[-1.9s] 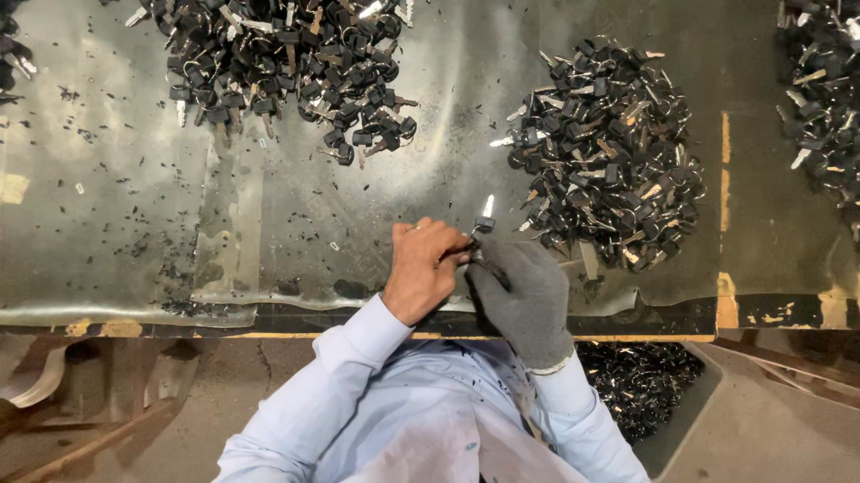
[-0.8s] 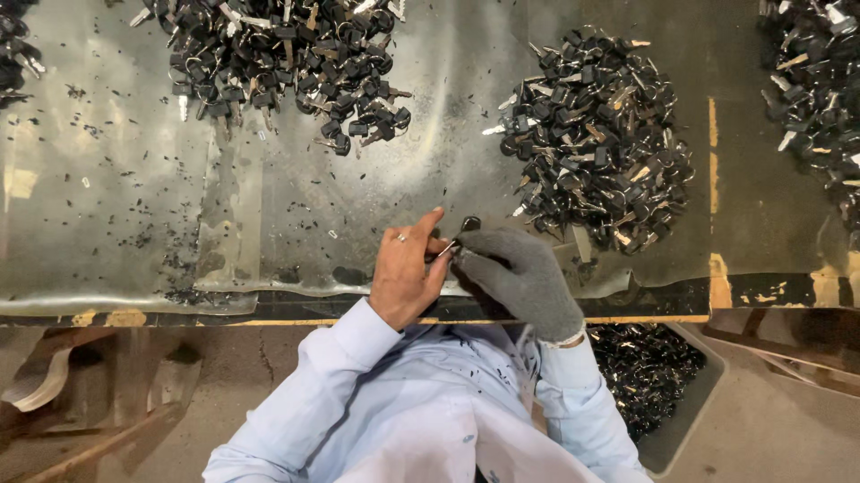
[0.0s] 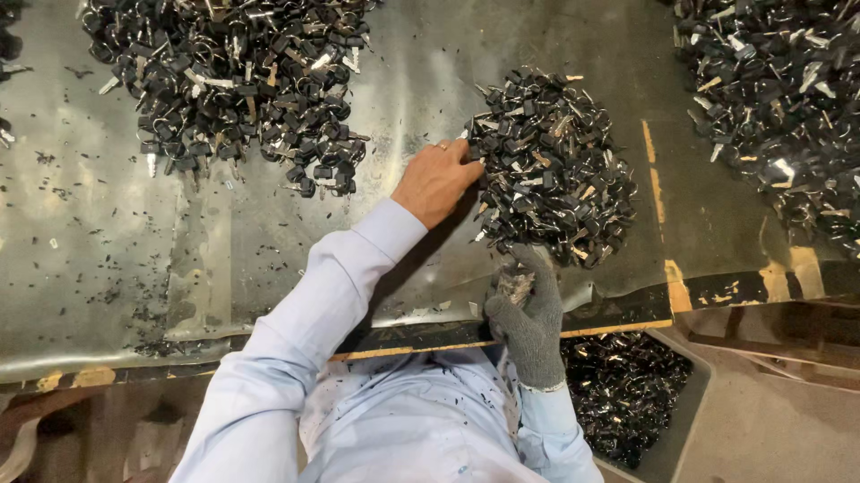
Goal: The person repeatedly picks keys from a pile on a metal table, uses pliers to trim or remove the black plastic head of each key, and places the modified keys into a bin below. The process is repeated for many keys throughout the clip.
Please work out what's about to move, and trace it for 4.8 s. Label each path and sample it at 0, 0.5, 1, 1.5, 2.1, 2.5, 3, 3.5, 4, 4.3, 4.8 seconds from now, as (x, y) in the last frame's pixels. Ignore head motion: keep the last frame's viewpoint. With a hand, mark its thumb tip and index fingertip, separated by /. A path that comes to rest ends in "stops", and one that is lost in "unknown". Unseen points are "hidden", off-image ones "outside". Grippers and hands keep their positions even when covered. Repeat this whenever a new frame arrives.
small metal cutting pliers: (515, 283) (497, 313) (461, 285) (442, 292) (441, 287) (452, 289) (444, 282) (447, 277) (445, 293) (438, 294) (428, 293)
black-headed keys on a ring: (472, 153) (465, 316) (434, 254) (430, 258) (438, 249) (432, 233) (440, 243) (442, 243) (436, 254) (421, 257) (418, 264)
left hand: (473, 174)/(485, 169) (468, 327)/(478, 300) (433, 276)/(429, 262) (421, 287)/(432, 277) (427, 278)/(434, 265) (416, 261)/(411, 220) (429, 271)/(426, 237) (429, 287)/(428, 256) (406, 281)/(418, 257) (397, 290)/(409, 267) (407, 293)/(403, 262)
right hand: (487, 300)/(516, 250) (467, 322)/(481, 285) (457, 290)/(470, 261) (440, 288)/(440, 267) (437, 282)/(437, 260) (444, 293)/(450, 268) (442, 279)/(443, 250) (441, 275)/(440, 253) (440, 296)/(444, 271) (431, 296)/(438, 273) (420, 296)/(421, 269)

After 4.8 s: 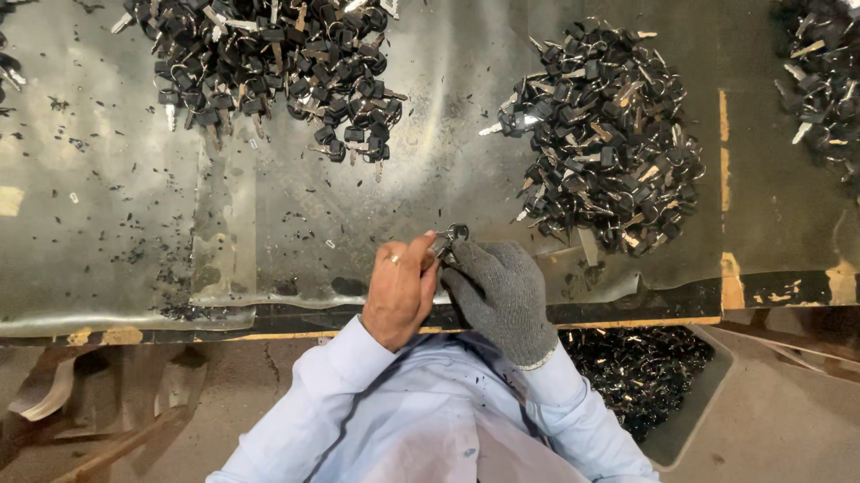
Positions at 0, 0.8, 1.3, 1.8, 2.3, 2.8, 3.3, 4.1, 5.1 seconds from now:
small metal cutting pliers: (460, 271) (544, 264) (520, 281) (500, 285) (489, 260) (485, 256) (471, 252) (534, 271) (476, 264)
black-headed keys on a ring: (450, 239) (349, 149) stops
black-headed keys on a ring: hidden hidden (455, 239) (475, 224) (478, 230) (477, 228) (477, 218) (482, 297) (470, 231)
left hand: (435, 267)/(434, 236) (463, 152)/(467, 106) (455, 249)/(467, 223) (460, 248)/(464, 231) (452, 257)/(458, 249) (450, 254)/(461, 236) (453, 254)/(468, 230) (484, 306)/(483, 285) (451, 258)/(458, 251)
right hand: (451, 273)/(454, 246) (523, 281)/(545, 233) (486, 300)/(510, 258) (493, 286)/(506, 259) (473, 257)/(482, 237) (472, 258)/(479, 234) (466, 249)/(471, 235) (505, 281)/(532, 221) (471, 259)/(468, 235)

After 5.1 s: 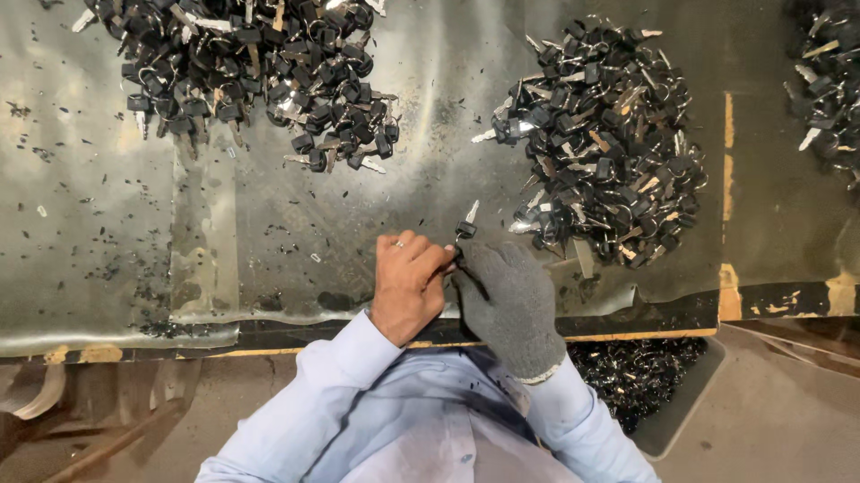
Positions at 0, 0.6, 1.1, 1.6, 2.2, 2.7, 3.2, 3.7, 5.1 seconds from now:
small metal cutting pliers: (468, 275) (481, 265) (475, 269) (469, 264) (457, 284) (468, 279) (522, 292) (483, 326) (470, 274)
black-headed keys on a ring: (462, 237) (466, 229) (456, 212) (467, 220) (431, 223) (432, 246) hidden hidden hidden
black-headed keys on a ring: hidden hidden hidden hidden hidden hidden (507, 183) (449, 331) (473, 233)
left hand: (443, 265)/(450, 259) (445, 254)/(452, 246) (438, 231)/(442, 202) (453, 256)/(454, 218) (413, 258)/(424, 231) (416, 246)/(415, 205) (486, 178)/(513, 132) (454, 350)/(462, 330) (448, 265)/(457, 253)
right hand: (463, 270)/(459, 245) (464, 264)/(477, 239) (465, 269)/(474, 245) (464, 268)/(465, 241) (453, 291)/(461, 268) (467, 290)/(465, 264) (486, 310)/(526, 257) (464, 343)/(461, 300) (465, 269)/(467, 246)

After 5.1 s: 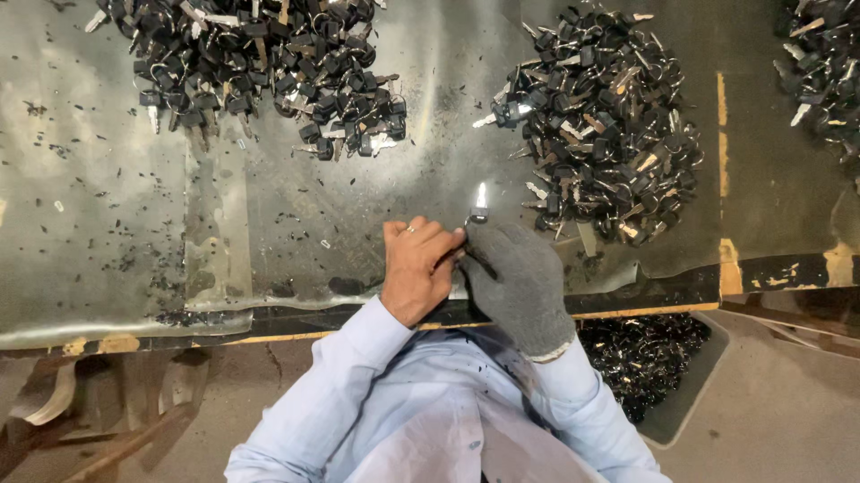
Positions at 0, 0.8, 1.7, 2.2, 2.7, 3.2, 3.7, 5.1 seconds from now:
small metal cutting pliers: (476, 258) (511, 279) (466, 254) (467, 256) (481, 247) (468, 241) (476, 251) (464, 261)
black-headed keys on a ring: (476, 220) (456, 299) (460, 218) (465, 216) (463, 214) (459, 201) (469, 210) (444, 223)
left hand: (453, 253)/(461, 240) (468, 313)/(465, 282) (446, 247)/(455, 239) (452, 246)/(456, 236) (451, 240)/(457, 233) (452, 229)/(456, 219) (452, 242)/(446, 200) (442, 263)/(428, 227)
right hand: (470, 254)/(471, 231) (488, 297)/(499, 240) (463, 255)/(468, 236) (465, 249)/(466, 232) (468, 249)/(475, 226) (466, 233)/(470, 218) (474, 253)/(475, 228) (456, 266)/(458, 248)

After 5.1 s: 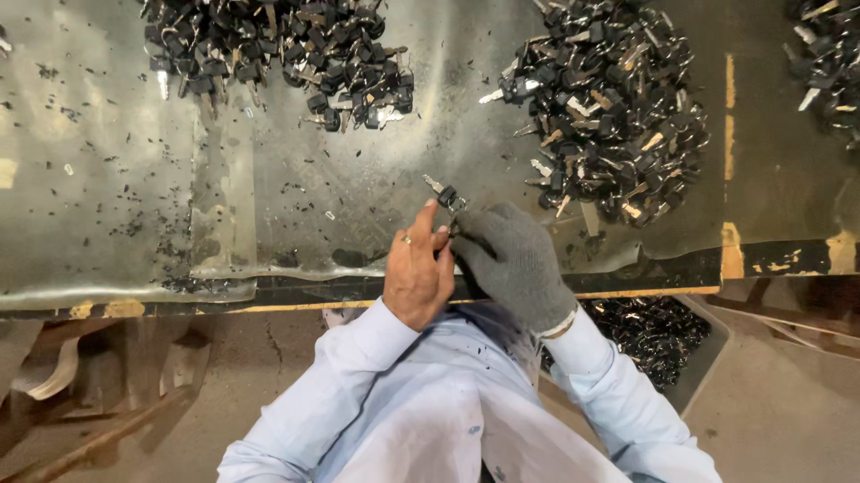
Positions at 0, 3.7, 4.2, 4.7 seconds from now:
small metal cutting pliers: (468, 237) (482, 246) (480, 249) (465, 261)
right hand: (460, 242)/(462, 225) (471, 255)/(483, 229) (469, 252)/(480, 228) (457, 273)/(469, 229)

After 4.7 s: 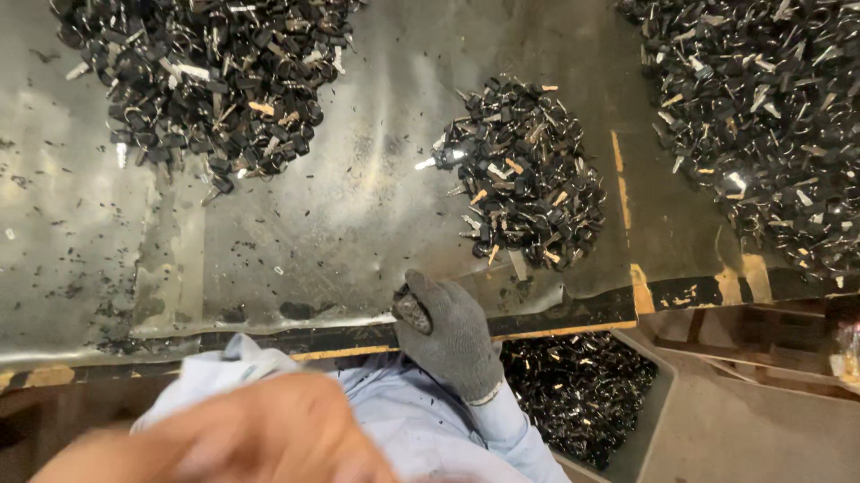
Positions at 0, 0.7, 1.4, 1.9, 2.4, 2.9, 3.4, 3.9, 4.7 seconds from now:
small metal cutting pliers: (411, 310) (438, 318) (461, 310) (435, 312) (415, 289) (427, 278) (432, 269) (441, 265) (435, 272)
black-headed keys on a ring: hidden (358, 264) (411, 281) (417, 249) (409, 252) (419, 242) (424, 236) (425, 237) (416, 241)
left hand: (421, 375)/(462, 402) (376, 270)/(364, 246) (419, 311)/(435, 293) (407, 271)/(404, 259) (398, 283)/(406, 275) (410, 275)/(413, 263) (420, 264)/(422, 255) (417, 261)/(420, 251) (402, 264)/(407, 251)
right hand: (404, 322)/(414, 279) (409, 338)/(435, 283) (451, 314)/(454, 272) (433, 310)/(443, 282) (416, 284)/(417, 262) (421, 280)/(420, 255) (427, 270)/(428, 249) (429, 268)/(436, 242) (425, 273)/(434, 253)

